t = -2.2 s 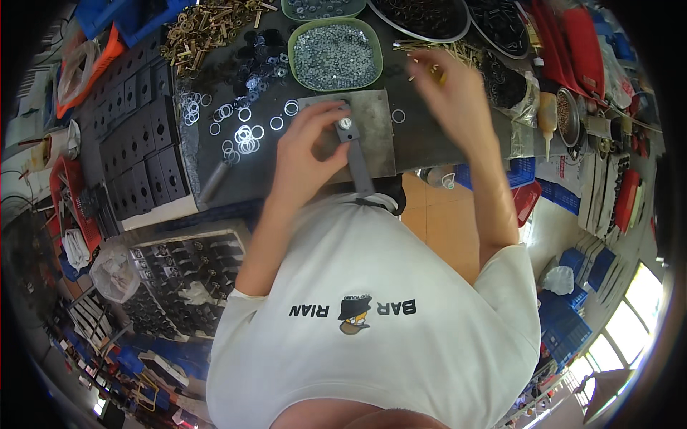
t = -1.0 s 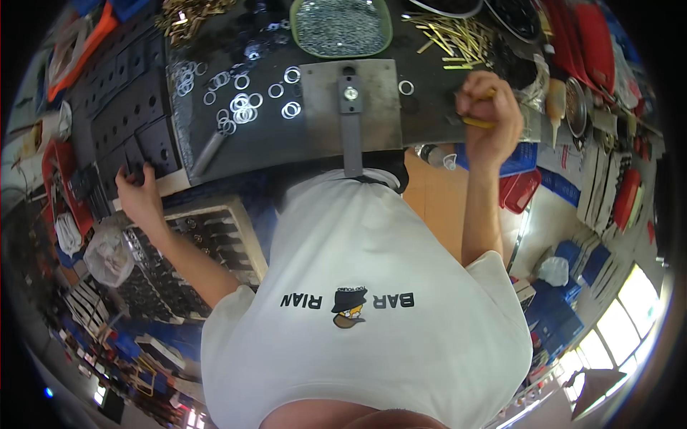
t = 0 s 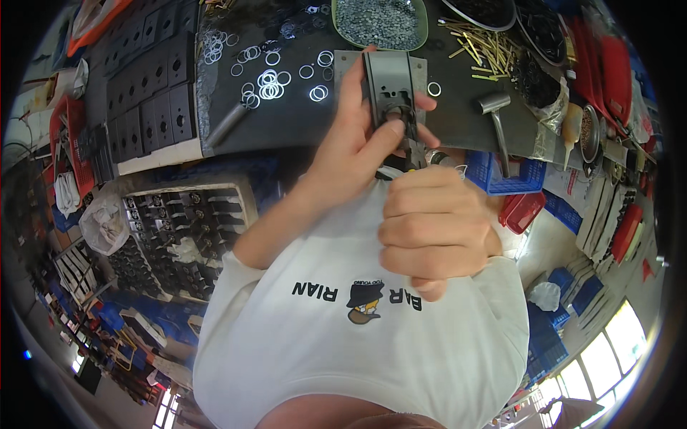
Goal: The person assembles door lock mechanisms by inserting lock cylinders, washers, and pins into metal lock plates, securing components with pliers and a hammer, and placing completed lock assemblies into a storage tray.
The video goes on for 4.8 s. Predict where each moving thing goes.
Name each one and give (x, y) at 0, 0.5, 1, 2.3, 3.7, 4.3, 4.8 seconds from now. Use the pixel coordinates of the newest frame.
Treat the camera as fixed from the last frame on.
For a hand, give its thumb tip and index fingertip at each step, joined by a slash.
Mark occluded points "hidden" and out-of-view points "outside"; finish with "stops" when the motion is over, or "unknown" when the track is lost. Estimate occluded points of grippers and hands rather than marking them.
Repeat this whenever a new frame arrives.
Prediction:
dark rectangular lock plate: (391, 97) (429, 178) (385, 78) (387, 84) stops
yellow-handled pliers: (416, 161) (431, 293) (429, 79) (487, 67) (442, 28) (435, 28) (434, 37)
left hand: (396, 133)/(374, 46) (398, 201)/(446, 160) (396, 103)/(373, 45) (398, 9)/(403, 3) (403, 17)/(401, 3) (383, 11)/(386, 3) (368, 3)/(377, 2)
right hand: (407, 286)/(390, 253) (432, 315)/(451, 279) (396, 66)/(401, 50) (472, 59)/(479, 61) (415, 8)/(414, 9) (398, 11)/(399, 6) (405, 25)/(403, 15)

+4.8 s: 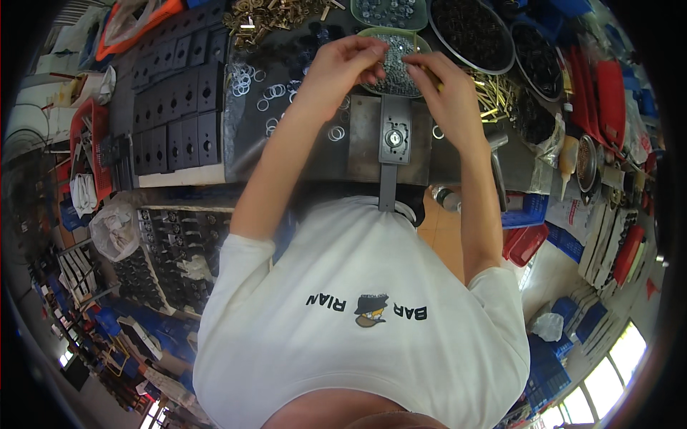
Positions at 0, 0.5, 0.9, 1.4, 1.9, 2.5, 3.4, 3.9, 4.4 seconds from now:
dark gray lever door handle: (389, 176) (389, 176) (389, 176) (389, 176) (389, 176) (389, 176) (389, 176) (388, 193) (387, 191)
yellow-handled pliers: (438, 86) (446, 145) (466, 128) (456, 144) (438, 156) (433, 157) (426, 159) (435, 163) (437, 163)
flat brass spindle strip: hidden (403, 92) (425, 92) (419, 125) (405, 137) (397, 135) (402, 136) stops
brass ring cam: hidden hidden hidden hidden hidden (361, 131) (407, 134) (396, 138) (398, 138)
left hand: (382, 53)/(390, 51) (390, 73)/(399, 62) (418, 111)/(422, 100) (331, 3)/outside (344, 15)/(344, 11) (361, 140)/(356, 122) (394, 141)/(397, 124) (394, 151)/(380, 93) (402, 149)/(388, 94)
right hand: (413, 74)/(412, 64) (407, 131)/(400, 119) (425, 103)/(430, 82) (424, 118)/(425, 111) (410, 129)/(413, 121) (397, 142)/(404, 137) (403, 145)/(398, 128) (409, 145)/(410, 132) (414, 144)/(411, 132)

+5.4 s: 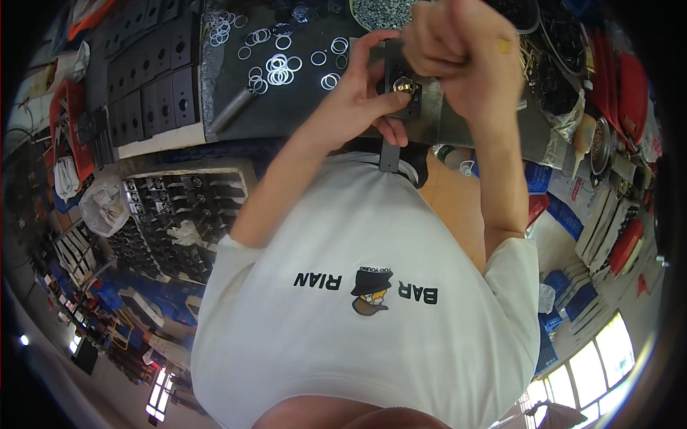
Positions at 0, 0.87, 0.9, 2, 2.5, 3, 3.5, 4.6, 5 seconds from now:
dark gray lever door handle: (391, 152) (401, 158) (403, 160) (391, 143) (390, 135) (390, 135) (390, 135) (389, 149) (388, 151)
yellow-handled pliers: (501, 45) (551, 110) (550, 111) (486, 120) (508, 123) (509, 125) (505, 124) (444, 78) (440, 58)
flat brass spindle strip: (406, 87) (411, 71) (412, 69) (403, 82) (399, 85) (399, 85) (399, 85) hidden hidden
left hand: (410, 104)/(397, 41) (413, 125)/(379, 38) (414, 122)/(379, 38) (406, 126)/(395, 42) (323, 68)/(314, 53) (347, 69)/(342, 58) (401, 98)/(407, 74) (401, 99)/(383, 30) (398, 101)/(387, 33)
right hand: (506, 0)/(473, 50) (537, 96)/(537, 93) (536, 98)/(536, 93) (460, 111)/(463, 107) (484, 106)/(486, 102) (549, 131)/(524, 100) (544, 124)/(520, 100) (493, 104)/(442, 78) (484, 42)/(432, 46)

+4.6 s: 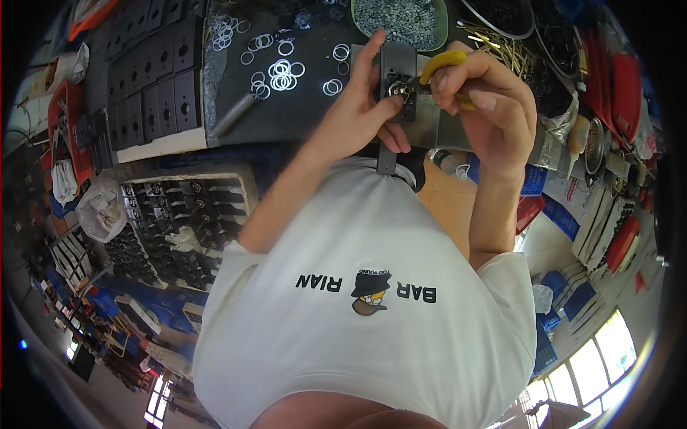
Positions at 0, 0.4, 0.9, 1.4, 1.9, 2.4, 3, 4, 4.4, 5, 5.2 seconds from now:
dark gray lever door handle: (388, 152) (387, 155) (386, 155) (388, 155) (387, 156) (386, 156) (387, 157) (385, 168) (405, 111) (408, 116) (403, 125)
dark rectangular lock plate: (397, 83) (397, 87) (398, 85) (400, 85) (398, 86) (398, 85) (398, 86) (398, 91) (366, 69) (372, 76) (383, 83)
yellow-handled pliers: (441, 83) (438, 63) (441, 71) (471, 68) (437, 59) (455, 61) (432, 59) (432, 73) (425, 166) (436, 162) (428, 197)
flat brass spindle strip: hidden hidden hidden hidden hidden hidden hidden hidden (331, 81) (332, 86) (328, 99)
left hand: (399, 104)/(380, 36) (396, 106)/(384, 40) (396, 105)/(385, 42) (397, 108)/(390, 43) (395, 109)/(384, 42) (394, 108)/(384, 41) (398, 105)/(382, 43) (412, 111)/(369, 46) (374, 69)/(392, 64) (403, 121)/(411, 47) (398, 126)/(405, 57)
right hand: (488, 106)/(439, 82) (478, 47)/(429, 52) (522, 39)/(470, 58) (545, 46)/(483, 44) (495, 36)/(410, 26) (508, 47)/(449, 49) (494, 30)/(398, 21) (478, 50)/(409, 57) (397, 163)/(397, 140) (418, 136)/(407, 154) (415, 149)/(398, 178)

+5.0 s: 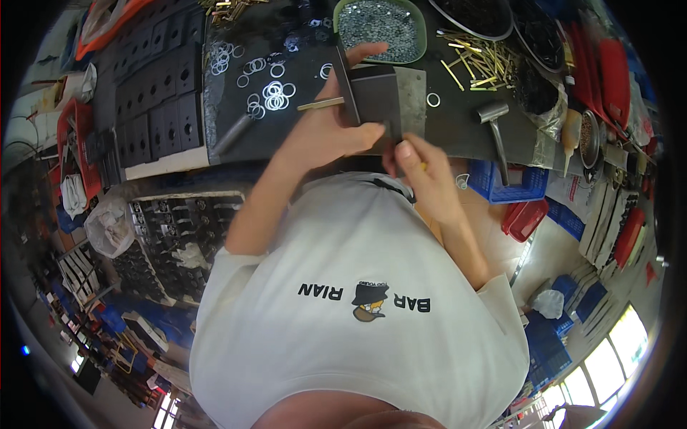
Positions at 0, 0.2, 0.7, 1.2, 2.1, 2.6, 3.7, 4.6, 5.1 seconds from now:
dark gray lever door handle: (392, 127) (389, 136) (445, 189) (470, 212) (395, 152) (347, 121) (347, 121) (347, 121) (363, 125)
dark rectangular lock plate: (348, 91) (359, 97) (415, 135) (456, 171) (404, 102) (406, 99) (406, 99) (406, 99) (407, 93)
yellow-handled pliers: (421, 168) (416, 202) (433, 238) (454, 262) (458, 165) (493, 133) (529, 141) (492, 125) (487, 128)
small steel hammer: hidden hidden hidden hidden (494, 128) (490, 118) (473, 86) (478, 103) (479, 110)
steel tube punch: (233, 134) (233, 134) (233, 134) (233, 134) (233, 134) (238, 128) (393, 94) (231, 111) (233, 122)
flat brass spindle strip: (320, 104) (318, 117) hidden hidden (393, 100) (389, 100) (389, 100) (389, 100) (372, 102)
left hand: (381, 130)/(384, 61) (380, 136)/(380, 71) (426, 164)/(456, 130) (444, 220)/(451, 201) (384, 129)/(391, 83) (240, 136)/(233, 114) (390, 110)/(397, 78) (243, 116)/(233, 98) (402, 116)/(384, 76)
right hand: (400, 144)/(394, 163) (398, 157)/(386, 187) (458, 218)/(434, 211) (473, 241)/(452, 242) (429, 144)/(428, 140) (491, 131)/(495, 101) (478, 109)/(469, 37) (478, 108)/(483, 84) (461, 100)/(463, 80)

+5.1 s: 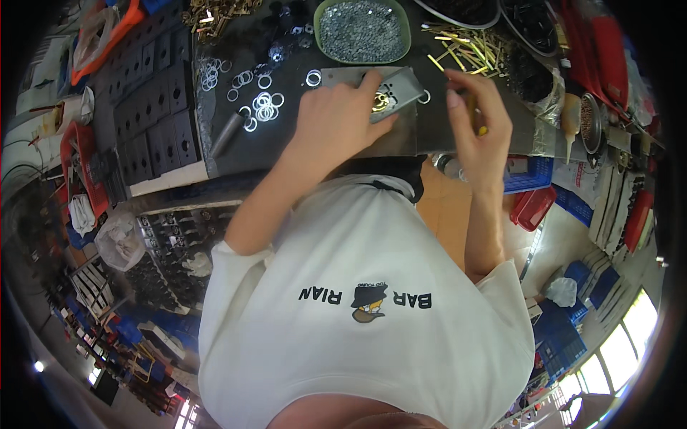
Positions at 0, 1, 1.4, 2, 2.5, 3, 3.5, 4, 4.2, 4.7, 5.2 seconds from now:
dark gray lever door handle: (355, 129) (393, 137) (357, 138) (365, 130) (271, 239) (240, 279) (244, 277) hidden hidden hidden hidden
dark rectangular lock plate: (393, 94) (359, 93) (317, 84) (331, 102) (172, 208) (236, 284) (239, 282) hidden hidden hidden hidden
yellow-handled pliers: (479, 123) (419, 159) (394, 174) (406, 160) (473, 119) (461, 95) (459, 96) (415, 100) (406, 103) (479, 70) (535, 50)
small steel hammer: (471, 105) (481, 115) stops
flat brass spindle strip: (363, 105) (319, 116) (272, 136) (213, 167) (176, 189) hidden hidden hidden hidden hidden hidden
brass ring cam: (379, 102) hidden hidden hidden (188, 165) hidden hidden hidden hidden hidden hidden
dark gray lever door handle: hidden hidden hidden hidden hidden hidden hidden hidden hidden (173, 298) (378, 115)
left hand: (392, 118)/(371, 78) (380, 145)/(375, 66) (285, 86)/(343, 76) (285, 84)/(337, 80) (197, 176)/(196, 172) (232, 274)/(245, 276) (251, 275)/(241, 290) (250, 272)/(236, 285) (244, 269)/(237, 289) (174, 282)/(183, 283) (373, 141)/(360, 110)
right hand: (450, 97)/(450, 76) (396, 159)/(387, 178) (370, 180)/(374, 144) (366, 176)/(385, 159) (449, 92)/(451, 81) (490, 61)/(447, 65) (479, 59)/(443, 62) (420, 86)/(403, 95) (417, 90)/(400, 100) (517, 18)/(523, 14) (499, 34)/(510, 29)

